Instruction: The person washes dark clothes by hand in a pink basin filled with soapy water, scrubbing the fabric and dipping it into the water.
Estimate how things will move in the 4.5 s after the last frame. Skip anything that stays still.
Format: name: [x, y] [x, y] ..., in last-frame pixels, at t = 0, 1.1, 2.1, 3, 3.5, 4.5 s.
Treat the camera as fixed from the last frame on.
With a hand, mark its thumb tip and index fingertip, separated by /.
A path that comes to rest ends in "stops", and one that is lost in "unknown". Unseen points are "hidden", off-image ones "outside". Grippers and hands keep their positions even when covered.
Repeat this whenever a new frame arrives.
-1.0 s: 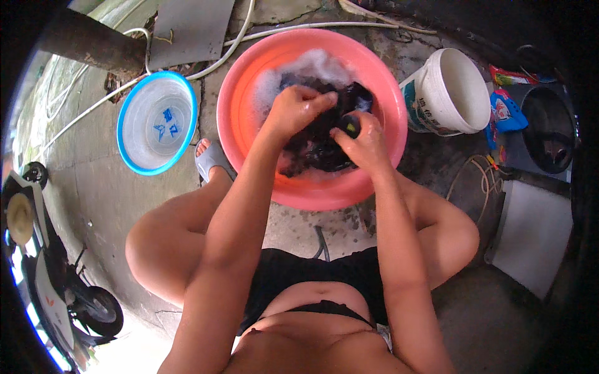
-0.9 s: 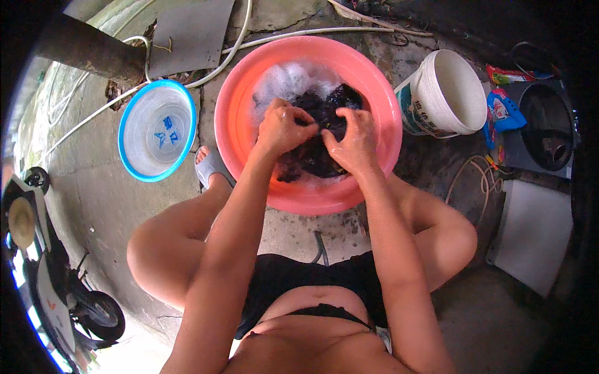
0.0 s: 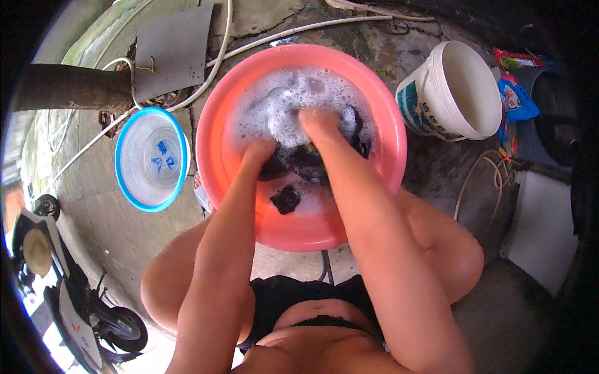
dark wet clothes: [309, 157] [315, 144] [307, 132] [322, 117] [308, 121] [302, 129]
left hand: [277, 144]/[267, 146] [299, 180]/[279, 128] [280, 118]/[278, 123] [288, 174]/[291, 140] [273, 130]/[253, 123] [283, 178]/[273, 161]
right hand: [304, 118]/[308, 119] [293, 161]/[289, 128] [347, 103]/[345, 109] [319, 178]/[308, 160] [303, 131]/[313, 122] [300, 169]/[321, 142]

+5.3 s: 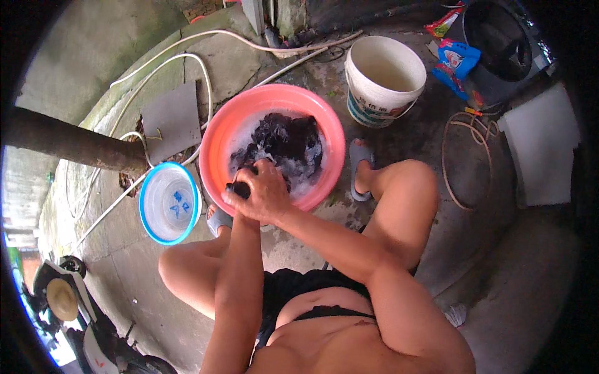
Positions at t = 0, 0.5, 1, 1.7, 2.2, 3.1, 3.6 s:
left hand: [236, 165]/[256, 155] [261, 164]/[259, 158] [271, 192]/[266, 171] [246, 169]/[260, 173] [274, 172]/[266, 178] [236, 158]/[257, 149] [241, 160]/[263, 161]
right hand: [232, 194]/[241, 178] [269, 160]/[279, 159] [285, 182]/[286, 164] [238, 196]/[249, 191] [296, 153]/[304, 151] [244, 173]/[254, 160] [253, 175]/[255, 167]

